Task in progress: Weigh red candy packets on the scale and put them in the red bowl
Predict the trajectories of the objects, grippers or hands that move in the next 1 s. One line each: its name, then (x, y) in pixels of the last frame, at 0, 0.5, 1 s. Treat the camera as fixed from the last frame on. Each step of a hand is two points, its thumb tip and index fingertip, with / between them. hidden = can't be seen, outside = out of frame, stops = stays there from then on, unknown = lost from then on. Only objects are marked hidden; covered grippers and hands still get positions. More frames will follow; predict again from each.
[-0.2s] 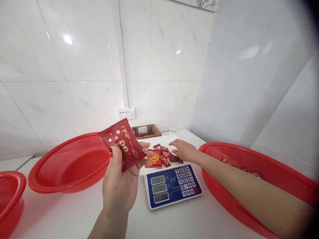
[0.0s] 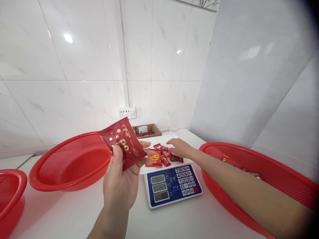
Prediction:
small red candy packet: (164, 148) (170, 142) (174, 147)
right hand: (169, 148)/(166, 144) (171, 145)/(168, 142) (175, 151)/(170, 147)

